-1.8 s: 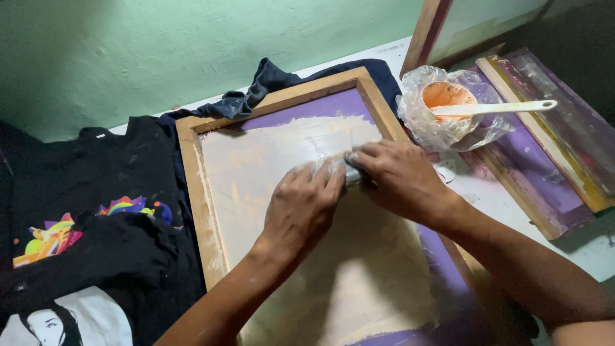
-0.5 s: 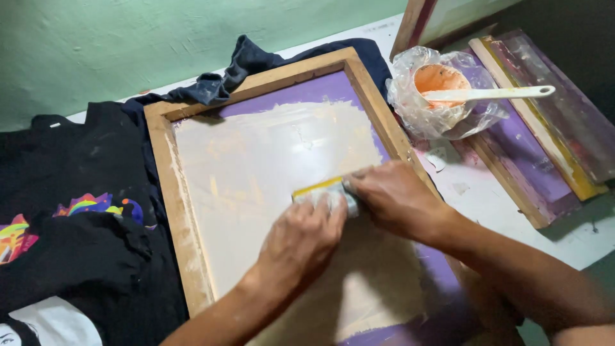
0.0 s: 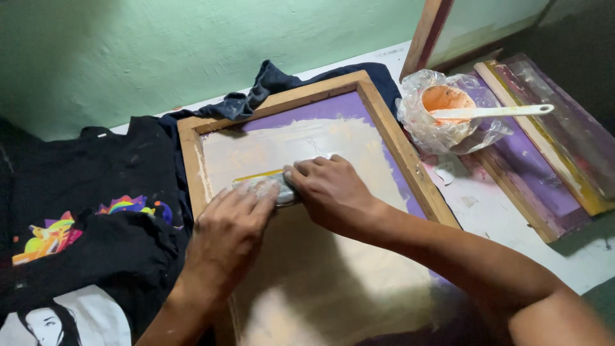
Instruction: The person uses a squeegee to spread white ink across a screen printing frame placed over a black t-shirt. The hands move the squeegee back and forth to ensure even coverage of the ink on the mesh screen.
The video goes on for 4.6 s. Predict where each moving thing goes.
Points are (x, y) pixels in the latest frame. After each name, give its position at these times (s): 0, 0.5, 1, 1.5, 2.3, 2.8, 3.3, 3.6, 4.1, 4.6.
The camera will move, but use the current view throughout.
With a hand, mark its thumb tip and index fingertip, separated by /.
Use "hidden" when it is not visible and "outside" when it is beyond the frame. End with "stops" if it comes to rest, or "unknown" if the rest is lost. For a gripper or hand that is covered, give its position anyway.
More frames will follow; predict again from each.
squeegee with yellow blade: (275, 188) (286, 249) (248, 178) (279, 254) (277, 250) (234, 176) (293, 259) (302, 168) (337, 289) (274, 211)
left hand: (266, 218)/(279, 191) (252, 286)/(275, 245) (229, 204)/(244, 177) (251, 279)/(270, 244) (259, 282)/(265, 258) (222, 203)/(229, 182) (273, 272)/(289, 256) (289, 187)/(302, 173) (322, 288)/(337, 282) (256, 259)/(265, 231)
right hand: (309, 196)/(296, 182) (325, 246)/(313, 239) (275, 177)/(276, 175) (308, 244)/(310, 245) (315, 239)/(307, 240) (265, 178)/(258, 173) (315, 256)/(310, 249) (324, 176)/(314, 167) (361, 286)/(339, 263) (299, 228)/(273, 206)

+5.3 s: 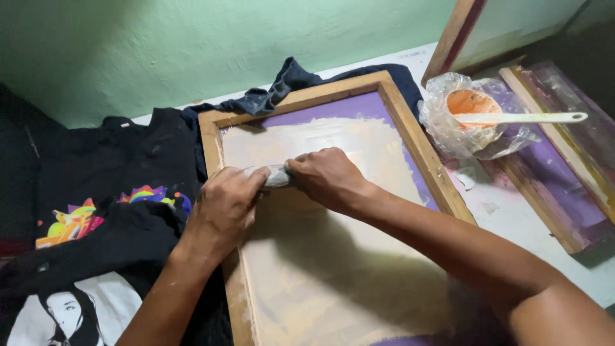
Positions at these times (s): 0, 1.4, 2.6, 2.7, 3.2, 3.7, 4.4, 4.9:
squeegee with yellow blade: (274, 177) (382, 252) (334, 137) (336, 146) (390, 274) (301, 167) (312, 253) (282, 218)
left hand: (255, 194)/(266, 169) (367, 261)/(358, 256) (313, 159)/(320, 136) (313, 179)/(320, 156) (373, 295)/(376, 289) (283, 188)/(287, 176) (281, 280)/(300, 253) (257, 263)/(270, 228)
right hand: (298, 173)/(292, 164) (401, 253)/(402, 253) (355, 141)/(356, 134) (355, 153)/(359, 149) (425, 275)/(401, 266) (334, 172)/(326, 171) (352, 252)/(342, 252) (316, 225)/(311, 219)

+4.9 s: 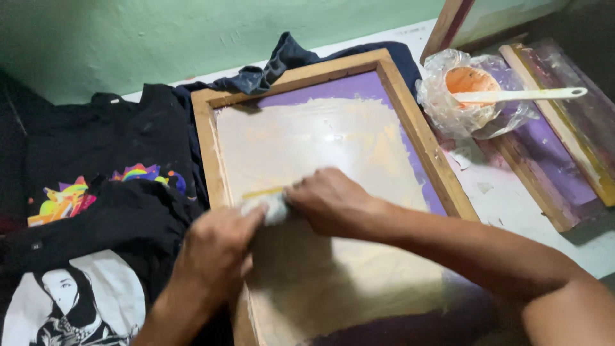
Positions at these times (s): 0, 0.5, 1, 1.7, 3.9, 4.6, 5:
squeegee with yellow blade: (278, 205) (283, 195) (286, 198) (264, 162) (309, 246) (303, 246) (301, 244)
left hand: (253, 250)/(266, 214) (257, 236)/(279, 204) (269, 235)/(265, 225) (246, 187)/(255, 168) unknown
right hand: (312, 211)/(307, 206) (315, 198)/(301, 194) (316, 198)/(296, 185) (303, 161)/(294, 161) (340, 241)/(327, 238) (339, 243)/(323, 237) (334, 242)/(325, 239)

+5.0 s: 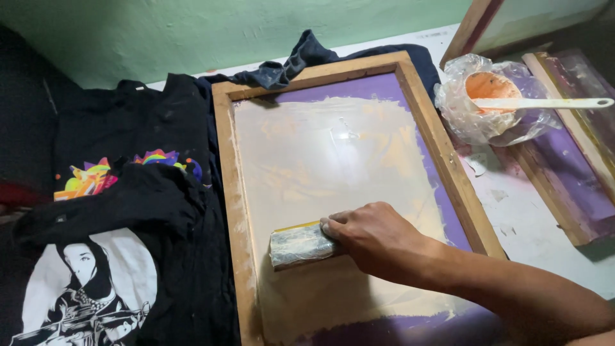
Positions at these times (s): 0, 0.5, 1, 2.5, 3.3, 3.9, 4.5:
squeegee with yellow blade: (315, 242) (326, 178) (269, 158) (269, 149) (295, 187) (278, 150) (326, 265)
right hand: (348, 243)/(339, 239) (357, 184)/(360, 186) (307, 159)/(299, 157) (307, 144)/(297, 143) (320, 194)/(303, 178) (318, 157)/(307, 159) (356, 266)/(342, 255)

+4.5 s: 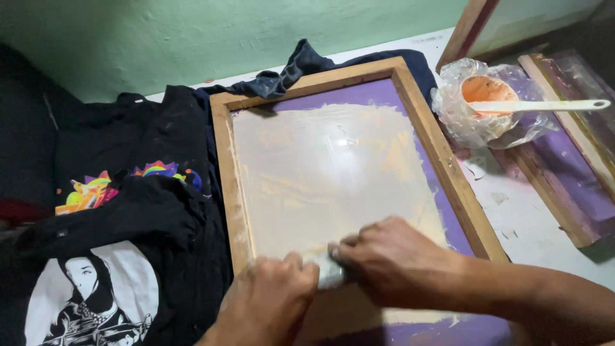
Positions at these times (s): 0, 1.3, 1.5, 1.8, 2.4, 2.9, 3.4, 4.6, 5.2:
squeegee with yellow blade: (325, 269) (328, 202) (351, 254) (360, 159) (357, 122) (385, 237) (374, 160) (392, 200) (377, 230)
left hand: (299, 278)/(299, 281) (299, 208)/(307, 212) (318, 257)/(323, 258) (343, 176)/(345, 179) (331, 142)/(337, 144) (353, 252)/(359, 254) (362, 172)/(364, 177) (366, 205)/(368, 213) (345, 240)/(347, 243)
right hand: (354, 270)/(340, 259) (356, 207)/(352, 198) (382, 242)/(372, 240) (388, 169)/(369, 155) (382, 155)/(381, 145) (416, 244)/(391, 235) (405, 164)/(386, 157) (418, 208)/(410, 201) (406, 232)/(394, 229)

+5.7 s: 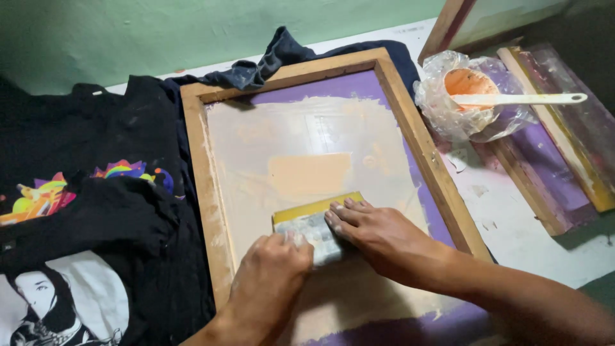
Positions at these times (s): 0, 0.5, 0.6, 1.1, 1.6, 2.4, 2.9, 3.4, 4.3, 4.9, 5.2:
squeegee with yellow blade: (320, 230) (293, 134) (296, 148) (322, 275) (271, 190) (240, 149) (277, 257) (305, 248) (312, 166) (296, 124) (306, 147)
left hand: (292, 253)/(300, 254) (261, 144)/(267, 139) (266, 170)/(269, 162) (285, 297)/(288, 296) (235, 219)/(250, 192) (212, 170)/(217, 158) (251, 283)/(243, 275) (279, 290)/(297, 243) (296, 192)/(300, 175) (271, 124)/(284, 118) (287, 159)/(292, 151)
right hand: (355, 238)/(331, 217) (316, 137)/(321, 134) (319, 157)/(321, 155) (363, 272)/(354, 270) (299, 199)/(275, 173) (277, 145)/(278, 146) (323, 248)/(315, 247) (348, 241)/(335, 243) (336, 168)/(319, 152) (316, 131)/(315, 117) (328, 153)/(326, 151)

